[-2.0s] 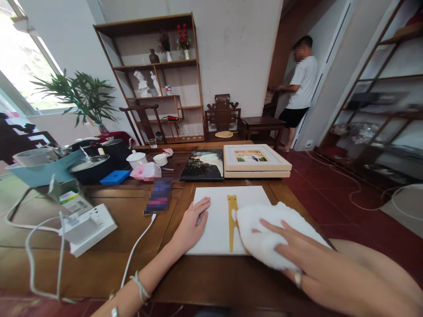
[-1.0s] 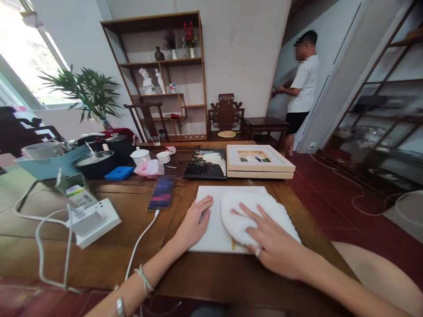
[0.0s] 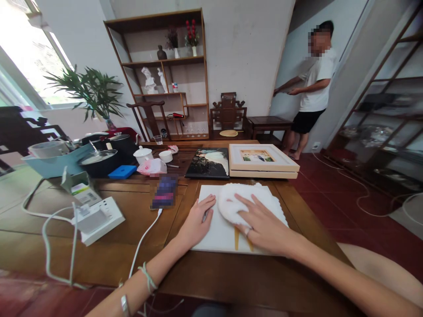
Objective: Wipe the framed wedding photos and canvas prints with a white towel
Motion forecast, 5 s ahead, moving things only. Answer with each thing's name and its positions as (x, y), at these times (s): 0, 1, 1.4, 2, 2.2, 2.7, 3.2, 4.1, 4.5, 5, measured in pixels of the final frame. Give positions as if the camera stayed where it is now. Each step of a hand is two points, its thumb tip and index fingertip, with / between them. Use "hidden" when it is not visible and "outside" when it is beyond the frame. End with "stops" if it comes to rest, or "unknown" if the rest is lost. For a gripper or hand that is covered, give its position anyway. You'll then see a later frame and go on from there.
white towel: (246, 204) (247, 202) (232, 222) (246, 196) (214, 186) (254, 190) (288, 244) (290, 240) (269, 199) (275, 217)
left hand: (213, 210)/(221, 201) (213, 209)/(220, 200) (211, 204)/(216, 191) (216, 212)/(224, 204) (215, 212)/(223, 208) (215, 212)/(223, 205) stops
right hand: (241, 232)/(233, 225) (236, 222)/(227, 215) (227, 263)/(217, 254) (226, 199)/(226, 204) (203, 198)/(207, 203) (242, 190)/(240, 193) (305, 285)/(271, 261) (310, 274)/(278, 264) (263, 213)/(258, 211) (272, 241)/(263, 235)

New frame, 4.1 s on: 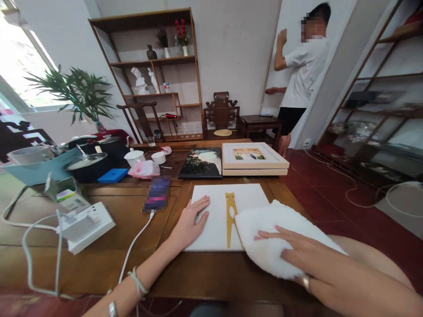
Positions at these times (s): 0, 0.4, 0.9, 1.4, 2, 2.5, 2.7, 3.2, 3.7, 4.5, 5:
white towel: (278, 236) (258, 197) (264, 214) (259, 195) (271, 228) (248, 188) (243, 214) (240, 195) (241, 234) (225, 215) (236, 201)
left hand: (208, 213)/(213, 203) (208, 213)/(213, 203) (207, 213)/(213, 203) (208, 213)/(213, 203) (208, 213)/(213, 203) (208, 213)/(213, 203) (207, 213)/(213, 202) (207, 213)/(212, 202) (205, 213)/(214, 203) (199, 203)/(203, 190) (207, 209)/(212, 201)
right hand: (296, 267)/(267, 260) (252, 211)/(249, 210) (261, 238)/(253, 232) (249, 210)/(246, 208) (263, 258)/(257, 255) (229, 198)/(226, 197) (231, 244)/(228, 240) (225, 207)/(221, 204) (223, 275)/(222, 262) (208, 247)/(209, 241) (226, 216)/(226, 216)

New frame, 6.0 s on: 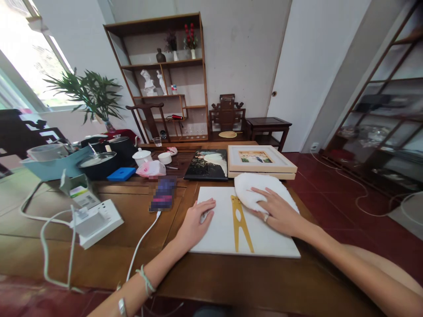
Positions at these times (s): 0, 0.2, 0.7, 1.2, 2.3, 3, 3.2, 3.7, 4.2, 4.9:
white towel: (262, 194) (269, 210) (265, 196) (278, 225) (279, 234) (255, 201) (252, 242) (244, 193) (247, 243) (233, 232)
left hand: (212, 212)/(219, 206) (213, 212)/(218, 205) (213, 212)/(219, 206) (212, 212)/(218, 205) (214, 213)/(219, 206) (214, 213)/(220, 206) (212, 214)/(220, 207) (214, 213)/(219, 205) (211, 213)/(220, 204) (209, 206)/(212, 193)
right hand: (254, 209)/(252, 207) (267, 235)/(260, 231) (261, 220)/(254, 216) (281, 258)/(269, 254) (281, 258)/(264, 241) (241, 223)/(238, 222) (245, 284)/(237, 274) (225, 200)/(223, 198) (234, 284)/(225, 272) (219, 272)/(213, 265)

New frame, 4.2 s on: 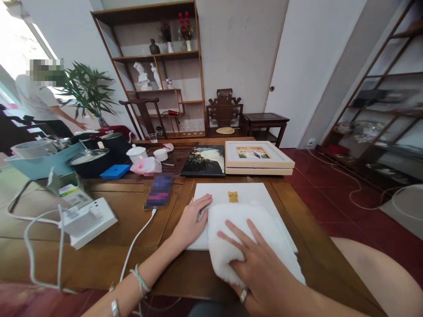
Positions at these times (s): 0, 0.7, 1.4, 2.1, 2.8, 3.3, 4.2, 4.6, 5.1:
white towel: (245, 240) (230, 229) (224, 187) (259, 186) (274, 209) (272, 209) (271, 208) (276, 219) (260, 215)
left hand: (207, 210)/(216, 201) (206, 202)/(209, 190) (214, 210)/(221, 201) (214, 213)/(219, 202) (217, 215)/(219, 201) (217, 213)/(218, 198) (213, 209)/(217, 199) stops
right hand: (230, 282)/(222, 269) (215, 269)/(209, 262) (206, 188)/(211, 197) (248, 190)/(247, 191) (260, 228)/(262, 227) (282, 241)/(265, 239) (265, 230)/(259, 228) (266, 236)/(256, 229) (250, 245)/(242, 243)

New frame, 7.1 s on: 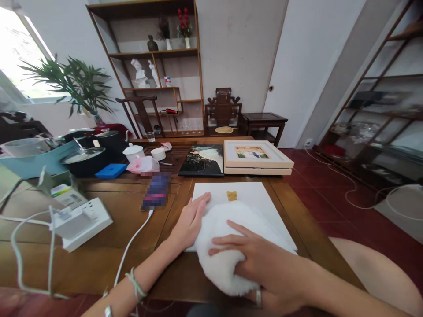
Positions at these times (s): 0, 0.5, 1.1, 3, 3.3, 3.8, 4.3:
white towel: (237, 240) (235, 191) (253, 188) (263, 196) (259, 196) (248, 204) (248, 219)
left hand: (205, 202)/(214, 197) (210, 209)/(217, 201) stops
right hand: (243, 294)/(219, 281) (219, 191)/(221, 197) (243, 183)/(240, 181) (251, 193)/(248, 189) (241, 206)/(238, 207) (244, 222)/(238, 218) (244, 249)/(236, 247)

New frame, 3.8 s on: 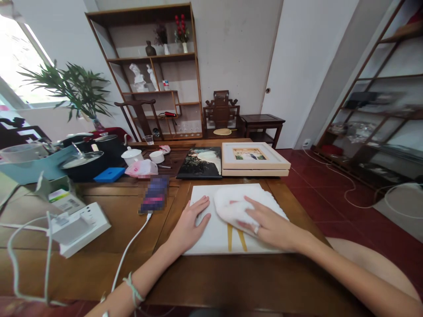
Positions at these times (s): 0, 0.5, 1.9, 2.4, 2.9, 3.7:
white towel: (245, 206) (245, 221) (243, 207) (210, 188) (256, 189) (261, 192)
right hand: (241, 224)/(236, 221) (242, 251)/(234, 250) (238, 222)/(239, 224) (193, 191)/(200, 195) (249, 191)/(247, 191) (251, 191)/(251, 189)

